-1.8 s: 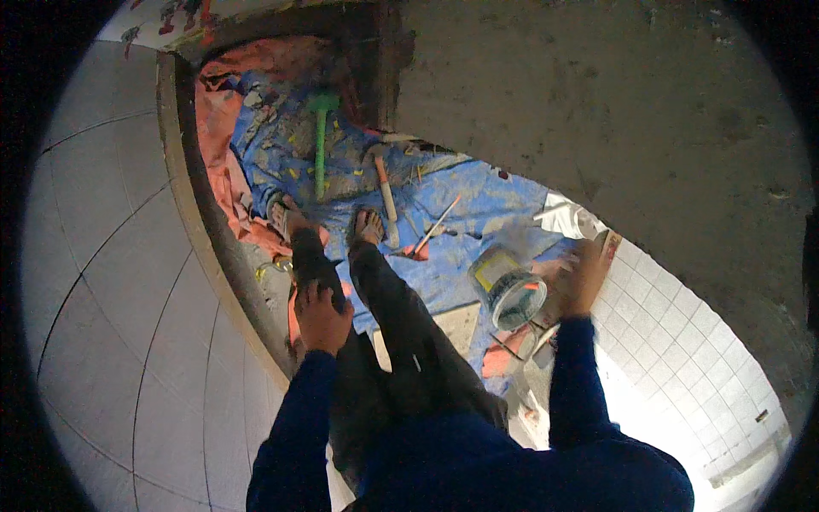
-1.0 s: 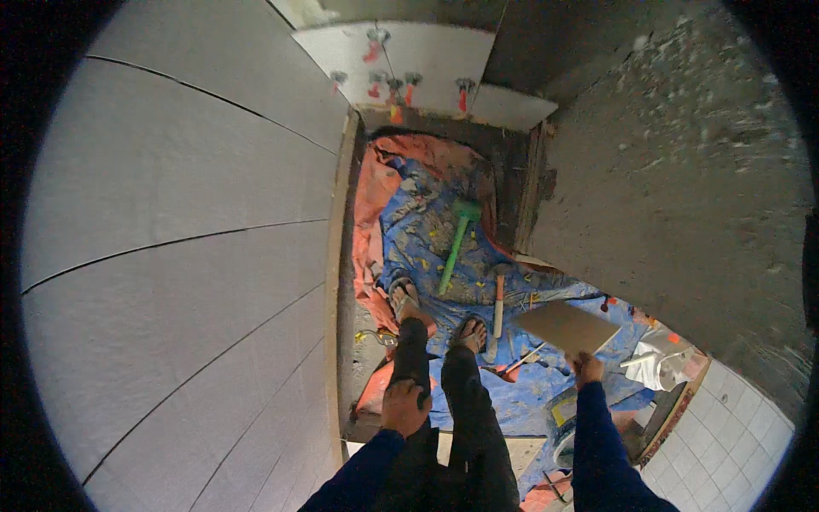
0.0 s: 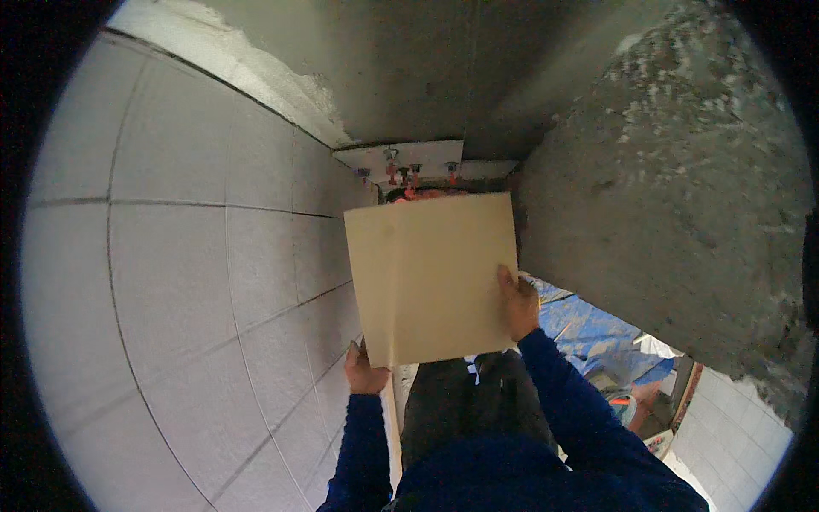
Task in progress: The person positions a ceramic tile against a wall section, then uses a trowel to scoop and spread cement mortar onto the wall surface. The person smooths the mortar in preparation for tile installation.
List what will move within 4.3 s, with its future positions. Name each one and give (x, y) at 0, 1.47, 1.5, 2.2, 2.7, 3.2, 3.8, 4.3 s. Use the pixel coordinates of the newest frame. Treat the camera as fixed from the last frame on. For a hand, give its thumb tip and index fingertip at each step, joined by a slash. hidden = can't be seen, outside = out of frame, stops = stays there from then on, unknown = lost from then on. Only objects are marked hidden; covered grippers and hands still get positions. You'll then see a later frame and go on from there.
beige square ceramic tile: (433, 278) (407, 229) stops
left hand: (355, 344)/(380, 327) (352, 292)/(357, 278) stops
right hand: (495, 279)/(499, 275) (471, 224)/(474, 233) (472, 223)/(474, 233) (470, 223)/(476, 227) (472, 225)/(480, 222) (473, 233)/(481, 223) (470, 224)/(474, 224) (471, 231)/(479, 230)

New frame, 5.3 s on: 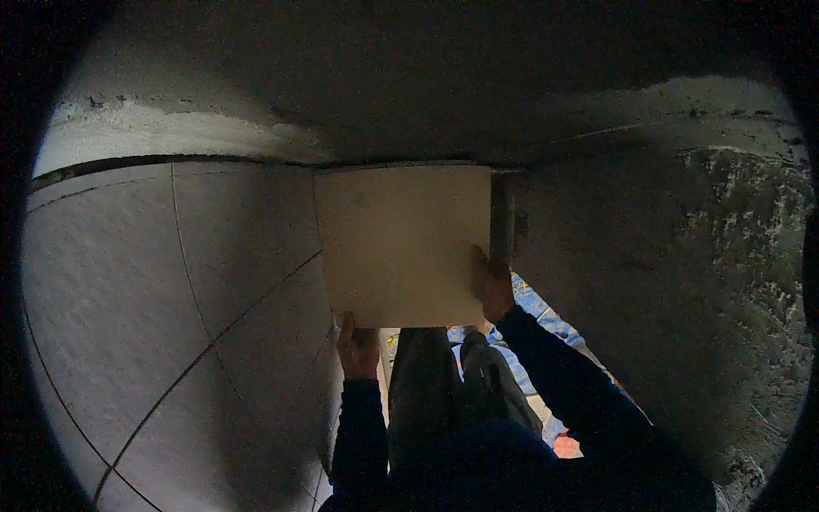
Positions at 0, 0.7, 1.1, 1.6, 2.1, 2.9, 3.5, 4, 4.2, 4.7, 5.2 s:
beige square ceramic tile: (404, 246) (398, 243) (399, 241) (403, 245) (406, 247) (405, 246) (411, 257) (417, 275) (409, 265) (409, 241) (409, 237)
left hand: (350, 317)/(349, 295) (343, 311)/(348, 296) (342, 310)/(349, 295) (347, 311)/(351, 295) (347, 311)/(353, 296) (350, 316)/(355, 300) (359, 324)/(362, 308) (367, 329)/(372, 317) (363, 322)/(367, 310) (364, 296)/(365, 284) (356, 296)/(357, 282)
right hand: (472, 253)/(469, 255) (465, 246)/(459, 253) (465, 245)/(460, 251) (469, 249)/(464, 253) (475, 246)/(466, 253) (472, 249)/(468, 252) (477, 254)/(473, 260) (474, 269)/(472, 271) (464, 260)/(467, 265) (463, 235)/(472, 227) (462, 239)/(468, 238)

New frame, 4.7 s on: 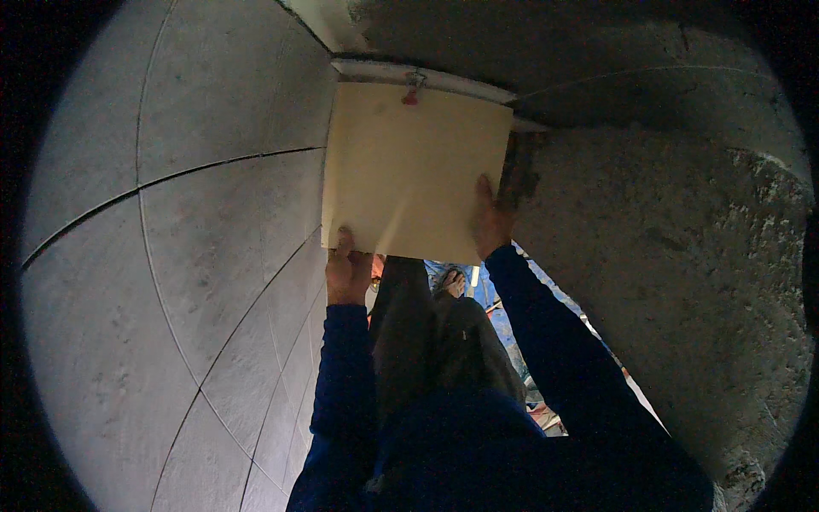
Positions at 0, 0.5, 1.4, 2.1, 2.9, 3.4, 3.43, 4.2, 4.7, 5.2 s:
beige square ceramic tile: (415, 173) (414, 170) (408, 172) (400, 169) (398, 162) (402, 161) stops
left hand: (348, 229)/(350, 216) (338, 226)/(342, 211) (324, 233)/(343, 222) (331, 62)/(333, 60) (302, 74)/(323, 55) (306, 77)/(319, 64) (307, 74)/(320, 63) (348, 63)/(328, 63) (338, 68)/(331, 63) (361, 67)/(338, 64)
right hand: (481, 178)/(488, 174) (475, 184)/(477, 187) (469, 197)/(477, 181) (462, 195)/(469, 180) (461, 189)/(464, 178) (474, 176)/(457, 190) (475, 176)/(458, 190) (464, 182)/(464, 182) (462, 191)/(465, 179) (480, 176)/(465, 181)

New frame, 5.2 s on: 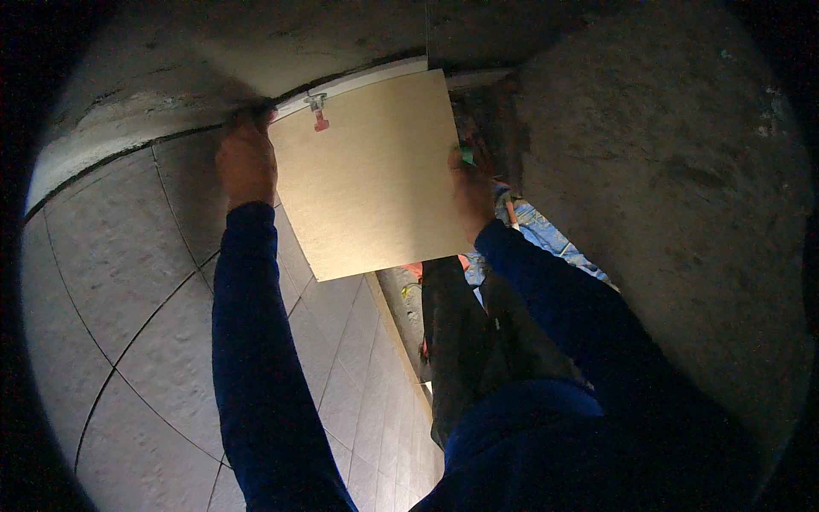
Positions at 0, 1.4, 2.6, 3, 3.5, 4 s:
beige square ceramic tile: (371, 174) (381, 179) (389, 172) (386, 169) (411, 199) (445, 253)
left hand: (272, 113)/(254, 121) (336, 282)/(373, 262) (327, 258)/(341, 227) (328, 249)/(342, 220) (331, 279)/(356, 248) (369, 314)/(392, 288)
right hand: (450, 155)/(445, 162) (455, 157)/(455, 163) (487, 160)/(477, 156) (483, 158)/(472, 158) (485, 201)/(494, 189) (510, 252)/(511, 251)

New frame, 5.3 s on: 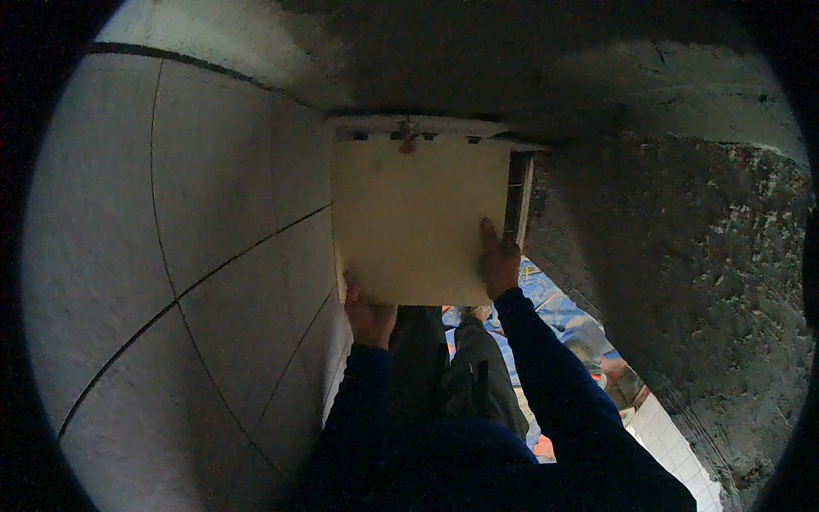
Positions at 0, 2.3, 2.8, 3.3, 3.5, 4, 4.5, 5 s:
beige square ceramic tile: (418, 221) hidden hidden hidden hidden (568, 262) stops
left hand: (350, 276)/(364, 255) (445, 355)/(439, 353) (445, 339)/(439, 338) (444, 281)/(442, 282) (448, 234)/(448, 236) (467, 267)/(469, 255) (517, 378)/(527, 379) (429, 258)/(419, 253)
right hand: (486, 224)/(485, 226) (571, 285)/(576, 286) (542, 291)/(542, 291) (472, 386)/(474, 383) (474, 345)/(476, 342) (457, 247)/(462, 241) (525, 287)/(528, 290) (523, 271)/(530, 276)

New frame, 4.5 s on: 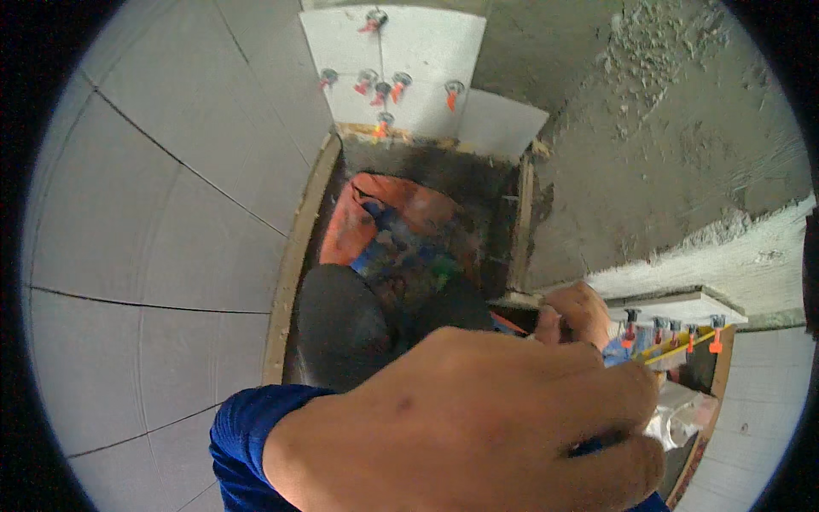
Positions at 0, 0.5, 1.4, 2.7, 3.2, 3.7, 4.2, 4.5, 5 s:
left hand: (543, 472)/(592, 455) (356, 213)/(343, 205) (365, 271)/(355, 256) (410, 276)/(399, 265) (436, 293)/(429, 273) (380, 275)/(382, 249) (350, 261)/(340, 255) (418, 246)/(406, 247) (425, 313)/(412, 321)
right hand: (533, 304)/(541, 300) (527, 277)/(541, 273) (521, 276)/(531, 274) (445, 62)/(473, 25) (512, 40)/(517, 40) (495, 46)/(515, 53) (443, 257)/(449, 250) (447, 312)/(457, 309) (570, 494)/(577, 497)

